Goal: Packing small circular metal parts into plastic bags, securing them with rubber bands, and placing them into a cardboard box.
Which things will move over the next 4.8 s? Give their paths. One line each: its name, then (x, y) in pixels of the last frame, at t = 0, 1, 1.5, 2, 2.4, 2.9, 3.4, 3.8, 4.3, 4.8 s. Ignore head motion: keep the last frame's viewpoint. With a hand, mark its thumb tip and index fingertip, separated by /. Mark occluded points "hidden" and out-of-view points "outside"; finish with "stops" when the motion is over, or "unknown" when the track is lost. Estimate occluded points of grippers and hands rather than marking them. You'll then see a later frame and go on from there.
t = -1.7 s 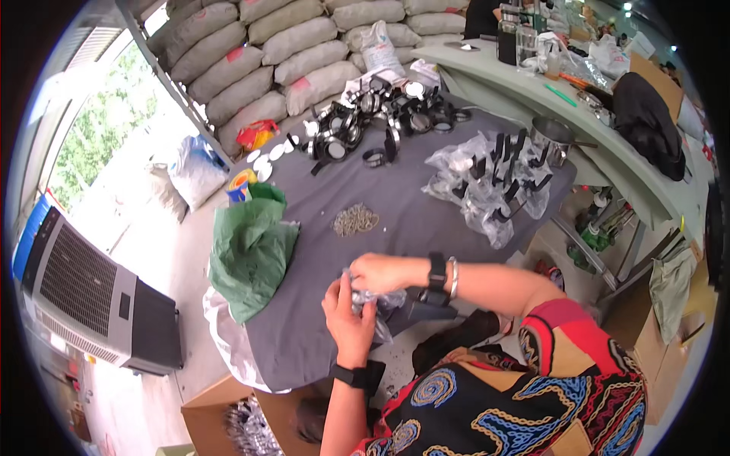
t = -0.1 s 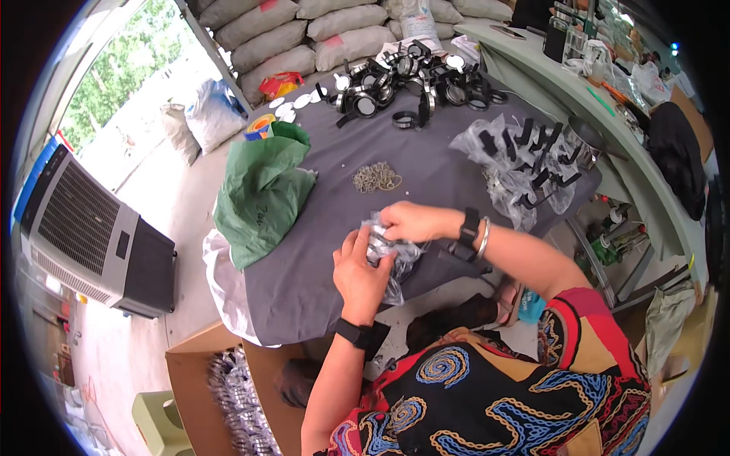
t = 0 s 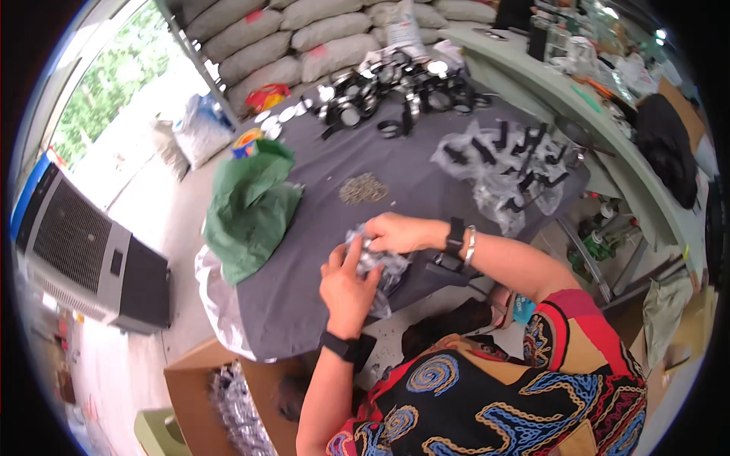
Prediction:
stack of bagged round metal parts: (374, 262) (379, 255) (380, 251) (374, 254) (375, 248) (368, 250) (264, 322) (216, 444) outside (324, 455)
bagged round metal part with black handle: (454, 156) (458, 147) (376, 216) (366, 242) hidden hidden hidden hidden hidden hidden
left hand: (374, 269)/(355, 240) (377, 266)/(360, 237) (379, 267)/(361, 237) (377, 268)/(349, 239) (377, 271)/(350, 239) (373, 266)/(348, 236) (275, 338)/(233, 316) (229, 448)/(204, 440) outside outside/(309, 455)
right hand: (369, 250)/(371, 245) (435, 171)/(431, 166) (390, 218)/(383, 216) (381, 253)/(370, 245) (392, 259)/(371, 250) (390, 258)/(373, 253) (285, 325)/(259, 320) (226, 441)/(220, 441) (296, 454)/(296, 451) (329, 455)/(327, 451)

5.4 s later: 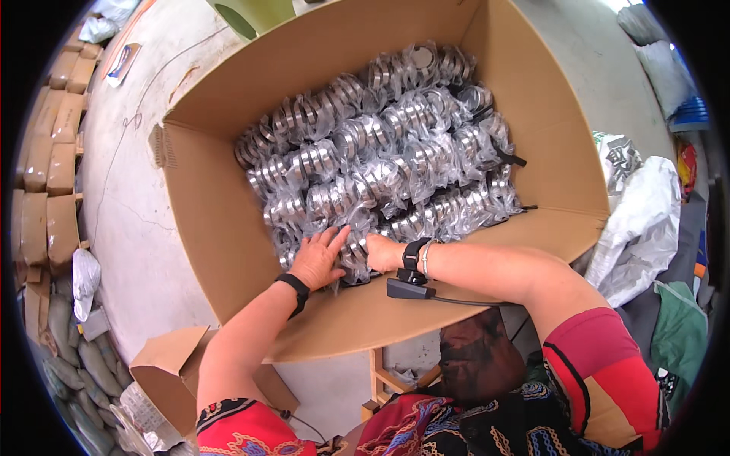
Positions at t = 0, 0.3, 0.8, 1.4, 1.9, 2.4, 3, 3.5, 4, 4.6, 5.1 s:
stack of bagged round metal parts: (356, 252) (355, 250) (368, 255) (370, 249) hidden hidden hidden hidden hidden hidden hidden
stack of bagged round metal parts: hidden hidden hidden hidden hidden hidden hidden hidden hidden (603, 428) (595, 404)
left hand: (342, 271)/(346, 226) (331, 249)/(338, 225) (362, 261)/(370, 260) (369, 253)/(396, 240) (391, 287)/(400, 260) (325, 293)/(307, 270) (589, 376)/(612, 359) (599, 368)/(623, 347) (595, 359)/(615, 340) (600, 361)/(614, 346) (597, 407)/(618, 400)
right hand: (368, 259)/(367, 247) (387, 264)/(385, 257) (394, 273)/(391, 268) (457, 223)/(433, 200) (605, 382)/(610, 365) (588, 390)/(591, 377) (495, 357)/(479, 354) (506, 365)/(492, 358) (545, 412)/(541, 407) (592, 421)/(593, 418) (592, 409)/(589, 407)

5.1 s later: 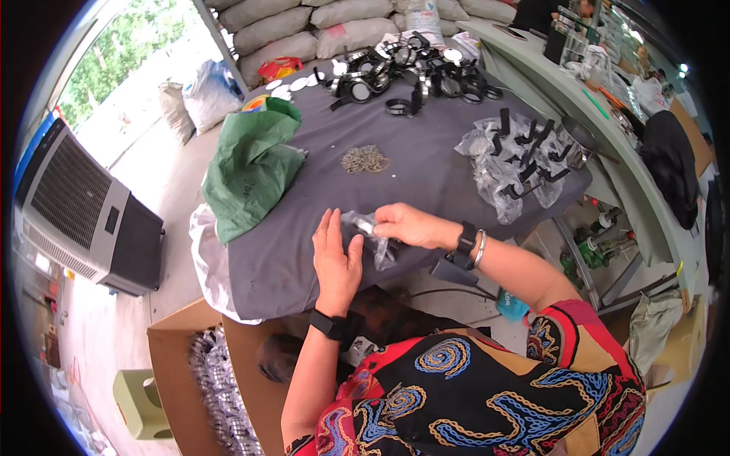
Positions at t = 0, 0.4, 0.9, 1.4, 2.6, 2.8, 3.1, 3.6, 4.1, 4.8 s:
stack of bagged round metal parts: (367, 230) (385, 229) (382, 229) (382, 228) (384, 229) (385, 227) (382, 224) (386, 228) (385, 229) (389, 222)
bagged round metal part with black handle: hidden hidden hidden hidden (435, 140) (436, 141) (382, 192) hidden hidden hidden
bagged round metal part with black handle: hidden hidden hidden hidden hidden hidden hidden (489, 177) (482, 164) (399, 202)
left hand: (355, 238)/(336, 212) (386, 238)/(372, 213) (387, 238)/(370, 212) (382, 232)/(364, 204) (384, 235)/(366, 208) (386, 234)/(368, 207) (384, 229)/(365, 203) (383, 230)/(369, 202) (381, 231)/(367, 203) (382, 229)/(372, 196)
right hand: (375, 230)/(377, 233) (403, 212)/(409, 207) (440, 161)/(442, 161) (387, 172)/(392, 175) (435, 153)/(436, 151) (438, 156)/(436, 154) (402, 206)/(400, 201) (433, 195)/(434, 190) (476, 181)/(477, 178) (437, 194)/(442, 183)

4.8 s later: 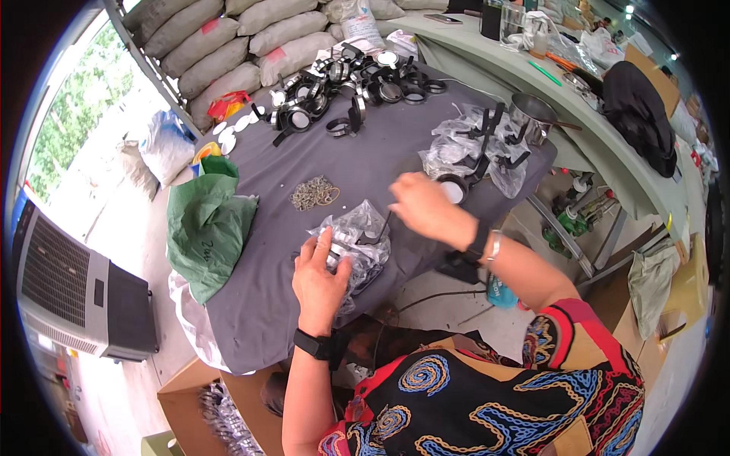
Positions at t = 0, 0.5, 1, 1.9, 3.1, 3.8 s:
stack of bagged round metal parts: (351, 252) (349, 255) (347, 263) (350, 252) (333, 255) (333, 255)
bagged round metal part with black handle: (357, 229) (353, 232) (354, 191) (348, 234) hidden hidden
clear plastic bag: (365, 222) (362, 236) (359, 217) (367, 209) (384, 267) (409, 269)
left hand: (346, 261)/(328, 230) (347, 259)/(324, 227) (346, 263)/(319, 229) (347, 261)/(331, 227) (414, 313)/(344, 256) (394, 282)/(391, 289)
right hand: (395, 211)/(398, 198) (358, 229)/(354, 215) (367, 185)/(373, 192) (381, 186)/(375, 185) (402, 270)/(401, 265) (430, 216)/(421, 208)

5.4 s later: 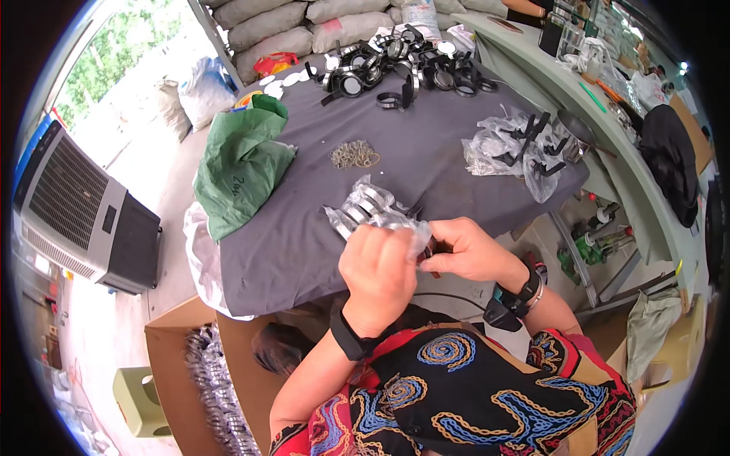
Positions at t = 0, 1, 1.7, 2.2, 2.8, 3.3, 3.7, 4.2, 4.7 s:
stack of bagged round metal parts: (365, 211) (365, 211) (382, 211) (380, 205) (366, 214) (331, 243) (206, 343) (196, 391) (250, 388)
round metal part with white face and black handle: (419, 242) (426, 196) (385, 197) hidden hidden hidden hidden hidden hidden
clear plastic bag: (407, 237) (424, 212) (380, 194) hidden hidden hidden hidden hidden hidden
left hand: (404, 244)/(407, 234) (440, 292)/(451, 276) (379, 226)/(371, 187) (378, 222)/(360, 182) (370, 234)/(352, 193) (341, 259)/(316, 221) (219, 355)/(187, 329) (209, 400)/(189, 387) (265, 392)/(241, 385)
right hand: (423, 267)/(427, 257) (438, 212)/(425, 190) (396, 211)/(396, 205) (391, 218)/(388, 209) (378, 224)/(372, 214) (348, 247)/(341, 240) (220, 341)/(218, 333) (201, 392)/(203, 388) (260, 386)/(261, 381)

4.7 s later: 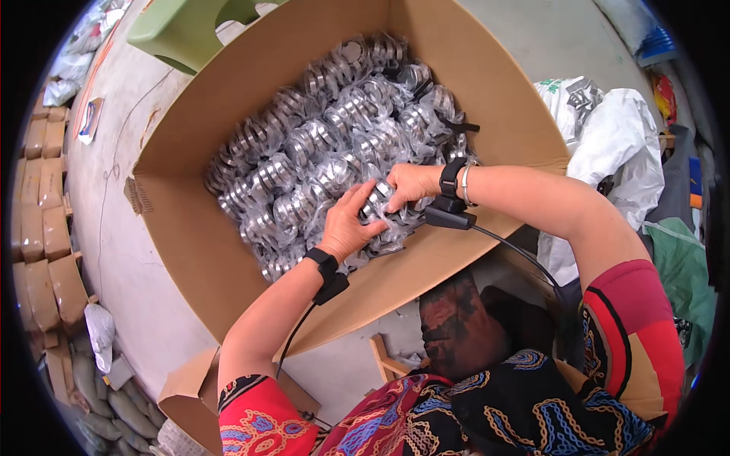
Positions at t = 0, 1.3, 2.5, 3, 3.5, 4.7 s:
stack of bagged round metal parts: (382, 205) (370, 220) hidden hidden hidden hidden
bagged round metal part with black handle: hidden hidden hidden (610, 451) (607, 410) (592, 440)
left hand: (381, 225)/(373, 180) (355, 244)/(354, 201) (310, 223)/(322, 188) outside (621, 370)/(617, 363) (589, 385)/(604, 388)
right hand: (388, 213)/(391, 204) (393, 225)/(394, 225) (482, 226)/(467, 226) (632, 404)/(638, 392) (595, 397)/(596, 395) (607, 397)/(607, 396)

